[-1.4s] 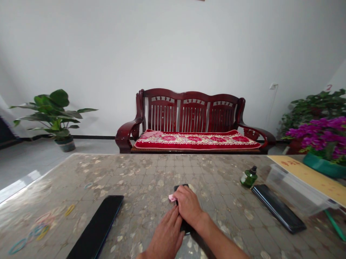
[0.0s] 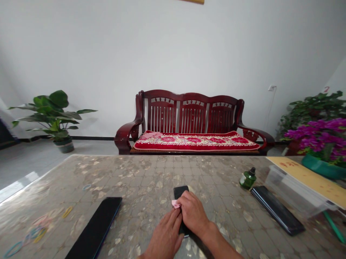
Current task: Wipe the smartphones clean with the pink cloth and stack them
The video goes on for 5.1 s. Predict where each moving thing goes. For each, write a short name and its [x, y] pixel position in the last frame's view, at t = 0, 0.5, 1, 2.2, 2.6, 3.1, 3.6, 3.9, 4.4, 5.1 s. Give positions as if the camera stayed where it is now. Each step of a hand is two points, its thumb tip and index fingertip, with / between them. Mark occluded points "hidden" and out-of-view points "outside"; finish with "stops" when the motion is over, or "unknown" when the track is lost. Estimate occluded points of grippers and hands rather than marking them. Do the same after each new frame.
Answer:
black smartphone with silver edges: [184, 209] [185, 210] [186, 211] [176, 204] [177, 205] [177, 204] [178, 204] [179, 203] stops
small pink cloth: [176, 204] [183, 195] [188, 190] [184, 198] [188, 194] [187, 190] [187, 192] [192, 196] [181, 212] [192, 197]
left hand: [176, 233]/[184, 214] [174, 231]/[183, 217] [175, 215]/[193, 199] [173, 215]/[170, 196] [171, 217]/[171, 197] [172, 217]/[171, 197] [172, 217]/[171, 198] [172, 216]/[171, 198] [173, 215]/[171, 197] [175, 214]/[171, 198]
right hand: [181, 204]/[177, 209] [186, 196]/[182, 197] [189, 191]/[187, 189] [188, 200]/[183, 202] [193, 195]/[188, 197] [192, 192]/[188, 193] [190, 193]/[186, 195] [198, 196]/[193, 199] [188, 214]/[183, 218] [196, 199]/[191, 200]

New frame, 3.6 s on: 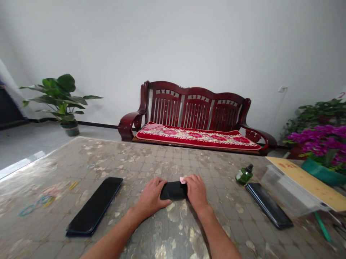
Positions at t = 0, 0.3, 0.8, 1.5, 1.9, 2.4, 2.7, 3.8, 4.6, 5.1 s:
black smartphone with silver edges: [174, 190] [175, 189] [175, 189] [176, 188] [176, 188] [177, 190] [177, 191] [177, 194] [179, 193] [181, 192]
small pink cloth: [183, 180] [188, 184] [176, 196] [188, 185] [181, 187] [189, 183] [181, 187] [180, 188] [190, 182] [195, 182]
left hand: [167, 200]/[168, 184] [168, 199]/[168, 184] [168, 199]/[168, 183] [170, 198]/[168, 184] [170, 198]/[168, 185] [172, 202]/[171, 187] [172, 202]/[171, 188] [173, 205]/[173, 190] [174, 204]/[174, 189] [174, 202]/[174, 188]
right hand: [186, 181]/[182, 183] [194, 185]/[188, 187] [183, 199]/[178, 202] [192, 187]/[187, 188] [186, 188]/[181, 189] [193, 185]/[187, 185] [187, 187]/[181, 188] [185, 188]/[181, 190] [194, 184]/[190, 184] [199, 184]/[195, 184]

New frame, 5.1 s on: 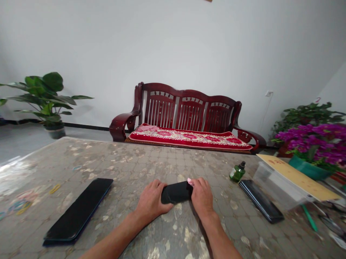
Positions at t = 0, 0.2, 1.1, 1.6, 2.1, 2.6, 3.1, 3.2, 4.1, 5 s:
black smartphone with silver edges: [175, 192] [174, 191] [171, 186] [177, 193] [181, 191] stops
small pink cloth: [190, 181] [190, 184] [171, 191] [177, 189] [183, 184] [180, 186] [180, 187] [179, 186] [179, 177] [181, 179]
left hand: [168, 203]/[168, 188] [167, 201]/[165, 187] [166, 196]/[160, 185] [169, 211]/[168, 199] [171, 206]/[175, 205] [177, 211]/[181, 214] [178, 208]/[183, 212] stops
right hand: [194, 183]/[189, 184] [195, 186]/[190, 186] [175, 191]/[172, 195] [181, 189]/[177, 191] [188, 186]/[182, 187] [185, 187]/[180, 189] [185, 187]/[179, 190] [184, 185]/[179, 189] [184, 177]/[181, 181] [186, 178]/[183, 182]

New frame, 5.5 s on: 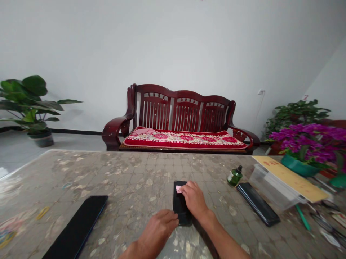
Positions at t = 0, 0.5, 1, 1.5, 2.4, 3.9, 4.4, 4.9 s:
small pink cloth: [179, 189] [180, 197] [182, 206] [177, 192] [176, 181] [180, 198] [172, 189] [177, 187]
right hand: [184, 189]/[181, 192] [186, 196]/[183, 201] [188, 205]/[184, 210] [183, 192]/[180, 196] [180, 181]/[178, 185] [185, 198]/[182, 202] [178, 187]/[175, 191] [182, 186]/[179, 190]

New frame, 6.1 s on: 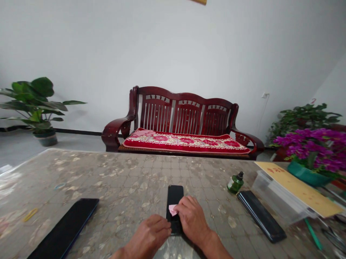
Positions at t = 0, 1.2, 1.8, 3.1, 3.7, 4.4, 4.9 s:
black smartphone with silver edges: [175, 209] [176, 208] [174, 208] [169, 205] [169, 208] [168, 206] [168, 205]
small pink cloth: [173, 209] [181, 199] [185, 200] [171, 201] [180, 188] [169, 202] [180, 191]
left hand: [172, 233]/[171, 237] [168, 231]/[171, 222] [179, 236]/[174, 204] [160, 218]/[164, 210] [160, 219]/[165, 209] [159, 217]/[162, 214] [160, 218]/[163, 211]
right hand: [179, 207]/[175, 212] [186, 201]/[181, 203] [187, 200]/[184, 200] [173, 205]/[170, 203] [181, 193]/[178, 191] [174, 205]/[168, 202] [183, 193]/[179, 191]

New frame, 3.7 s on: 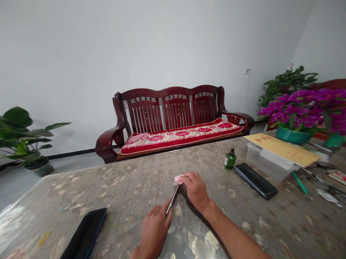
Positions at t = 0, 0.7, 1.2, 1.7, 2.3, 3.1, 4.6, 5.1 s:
black smartphone with silver edges: [174, 198] [173, 196] [172, 196] [172, 197] [174, 198] [177, 196] [164, 204] [165, 206]
small pink cloth: [179, 178] [170, 193] [179, 181] [175, 183] [182, 176] [190, 174] [165, 201] [167, 195]
left hand: [167, 209]/[171, 200] [166, 209]/[169, 205] [167, 209]/[170, 203] [167, 208]/[169, 204] [167, 209]/[171, 201] [170, 208]/[173, 203] [169, 208]/[171, 192] [169, 209]/[171, 193]
right hand: [181, 182]/[177, 182] [175, 194]/[169, 193] [181, 182]/[178, 181] [175, 187]/[174, 187] [184, 179]/[181, 180] [192, 173]/[188, 174] [175, 203]/[165, 198] [173, 204]/[165, 198]

